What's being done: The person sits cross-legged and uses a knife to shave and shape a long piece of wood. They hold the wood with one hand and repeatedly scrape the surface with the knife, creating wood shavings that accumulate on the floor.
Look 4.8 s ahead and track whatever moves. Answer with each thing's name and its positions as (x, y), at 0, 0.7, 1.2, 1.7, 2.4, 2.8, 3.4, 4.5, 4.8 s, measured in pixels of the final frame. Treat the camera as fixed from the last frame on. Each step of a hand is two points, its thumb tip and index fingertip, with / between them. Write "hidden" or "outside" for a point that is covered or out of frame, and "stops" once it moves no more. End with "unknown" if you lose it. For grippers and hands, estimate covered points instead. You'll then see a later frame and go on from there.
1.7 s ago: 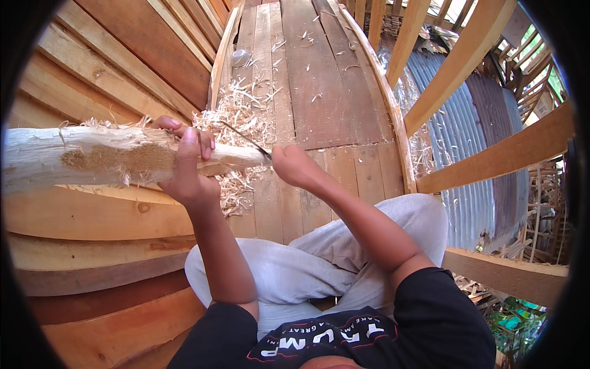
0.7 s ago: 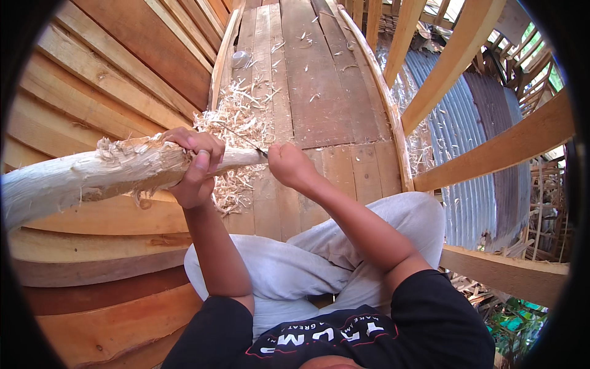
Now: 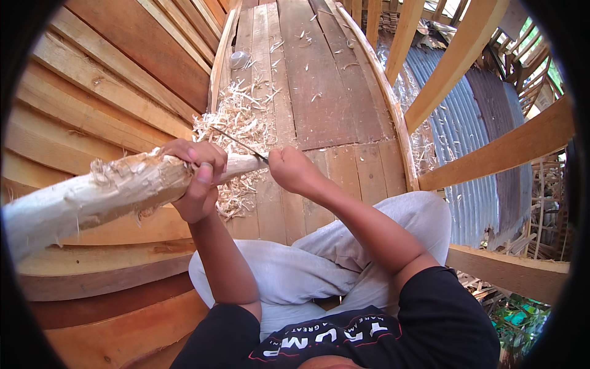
long peeled wooden pole: (140, 184) (129, 173) (130, 176) (133, 182) (137, 174) (136, 169) (131, 175) (129, 168) (131, 170)
thin-bladed knife: (254, 152) (256, 152) (254, 153) (246, 160) (263, 151) (297, 148) (241, 158) (260, 151) (265, 149)
left hand: (202, 170)/(184, 151) (198, 154)/(178, 139) (200, 159)/(180, 144) (210, 163)/(190, 146) (213, 159)/(192, 143) (212, 155)/(191, 137) (189, 161)/(170, 144) (185, 154)/(169, 136) (196, 154)/(179, 137)
right hand: (273, 154)/(279, 172) (276, 148)/(280, 165) (273, 147)/(279, 169) (271, 147)/(279, 169) (280, 144)/(286, 164) (304, 152)/(305, 161) (266, 153)/(274, 172) (278, 147)/(280, 163) (279, 141)/(282, 161)

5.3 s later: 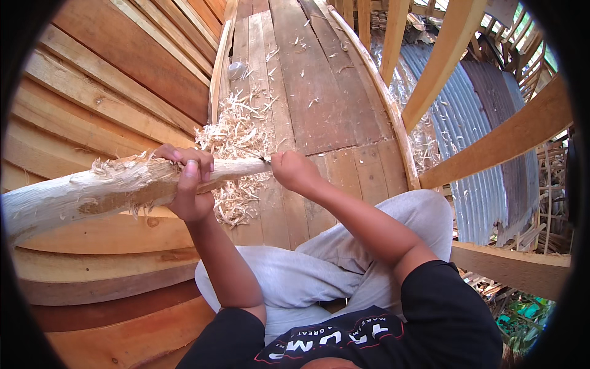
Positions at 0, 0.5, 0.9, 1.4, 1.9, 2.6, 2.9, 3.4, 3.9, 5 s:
thin-bladed knife: (263, 159) (261, 158) (263, 161) (262, 161) (257, 162) (261, 159) (266, 158) (266, 160) (294, 160) (264, 157)
left hand: (192, 168)/(176, 153) (190, 170)/(174, 155) (183, 172)/(167, 158) (184, 177)/(167, 159) (181, 176)/(165, 160) (178, 171)/(162, 156) (182, 172)/(166, 155) (189, 171)/(171, 155) (197, 178)/(180, 162) (184, 163)/(165, 149)
right hand: (279, 153)/(285, 171) (278, 152)/(286, 168) (280, 155)/(285, 170) (275, 156)/(281, 173) (273, 157)/(281, 176) (279, 154)/(284, 171) (281, 153)/(284, 171) (282, 153)/(290, 169) (308, 157)/(311, 167) (277, 154)/(282, 172)

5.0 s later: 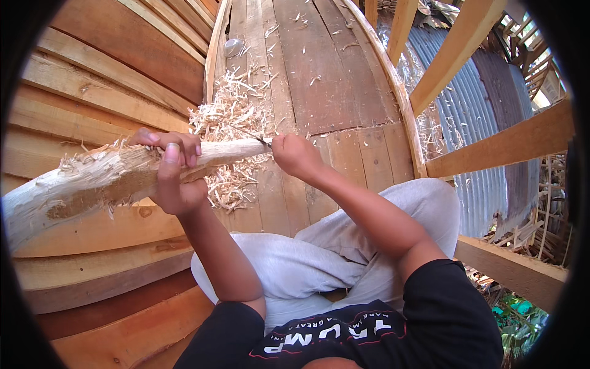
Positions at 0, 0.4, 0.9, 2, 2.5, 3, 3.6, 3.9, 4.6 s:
long peeled wooden pole: (122, 173) (119, 175) (118, 186) (115, 188) (117, 187) (117, 184) (117, 184) (117, 185) (111, 206)
thin-bladed knife: (261, 140) (258, 143) (247, 150) (238, 157) (271, 137) (264, 137) (267, 143) (271, 149) (277, 130)
left hand: (169, 154)/(148, 138) (160, 157)/(142, 141) (161, 165)/(143, 148) (155, 169)/(138, 154) (163, 173)/(145, 159) (162, 167)/(145, 152) (168, 167)/(149, 150) (168, 166)/(152, 153) (152, 181)/(138, 175)
right hand: (275, 137)/(280, 156) (275, 135)/(280, 156) (266, 143)/(274, 163) (264, 147)/(274, 166) (284, 128)/(298, 145) (276, 136)/(281, 149) (266, 139)/(287, 156) (267, 139)/(287, 156) (278, 124)/(296, 142)

